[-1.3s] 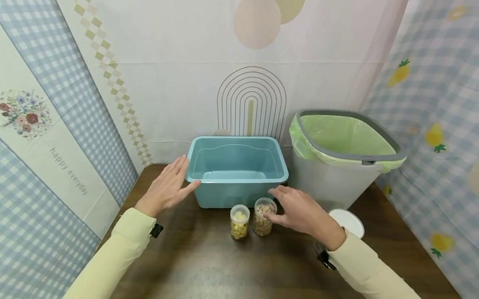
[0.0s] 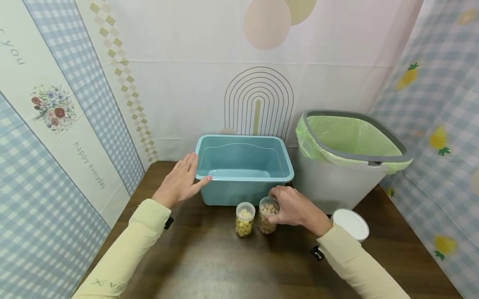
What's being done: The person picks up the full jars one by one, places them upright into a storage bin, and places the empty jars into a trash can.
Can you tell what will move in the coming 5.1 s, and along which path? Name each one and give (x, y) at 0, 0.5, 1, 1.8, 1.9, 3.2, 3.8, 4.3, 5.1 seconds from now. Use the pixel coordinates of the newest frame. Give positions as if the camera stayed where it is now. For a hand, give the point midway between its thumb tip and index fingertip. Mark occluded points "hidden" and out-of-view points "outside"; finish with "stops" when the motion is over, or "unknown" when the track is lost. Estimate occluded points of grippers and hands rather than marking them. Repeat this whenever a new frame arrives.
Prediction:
clear jar of beige nuts: (268, 216) (272, 212) (279, 193) (268, 154) (267, 153) (263, 158) (258, 171) (256, 170) (257, 166)
right hand: (271, 207) (275, 203) (282, 180) (271, 142) (270, 142) (265, 148) (263, 163) (259, 156) (259, 150)

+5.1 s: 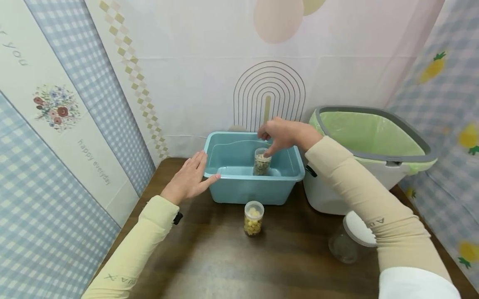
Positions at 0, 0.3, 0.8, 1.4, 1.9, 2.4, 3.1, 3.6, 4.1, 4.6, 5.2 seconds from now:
small clear jar of yellow pieces: (253, 218) (253, 218) (253, 218) (250, 223) (249, 218) (259, 201) (261, 162) (237, 157) (234, 157) (244, 163) (245, 173)
right hand: (263, 148) (260, 159) (255, 192) (253, 216) (252, 209) (264, 190) (266, 150) (250, 143) (245, 145) (251, 153) (251, 163)

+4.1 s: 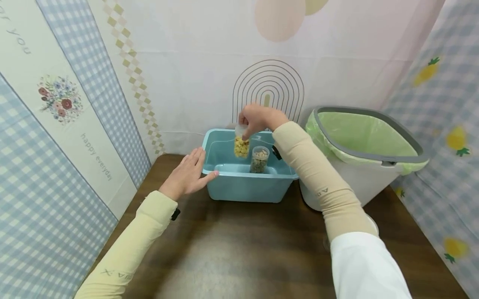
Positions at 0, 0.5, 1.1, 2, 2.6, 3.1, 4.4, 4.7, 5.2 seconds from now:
small clear jar of yellow pieces: (242, 142) (250, 147) (252, 155) (259, 162) stops
right hand: (244, 133) (248, 142) (247, 152) (248, 136) (287, 118) (353, 115) unknown

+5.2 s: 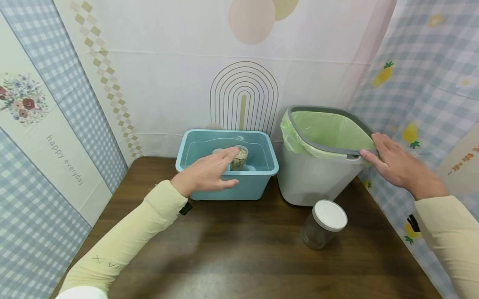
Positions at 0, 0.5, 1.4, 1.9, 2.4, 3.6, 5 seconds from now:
empty clear jar with white lid: (323, 224) (323, 224) (323, 224) (321, 220) (308, 211) (311, 170) (328, 113)
left hand: (240, 166) (281, 180) (321, 212) (327, 214) (311, 205) (314, 154) (332, 97)

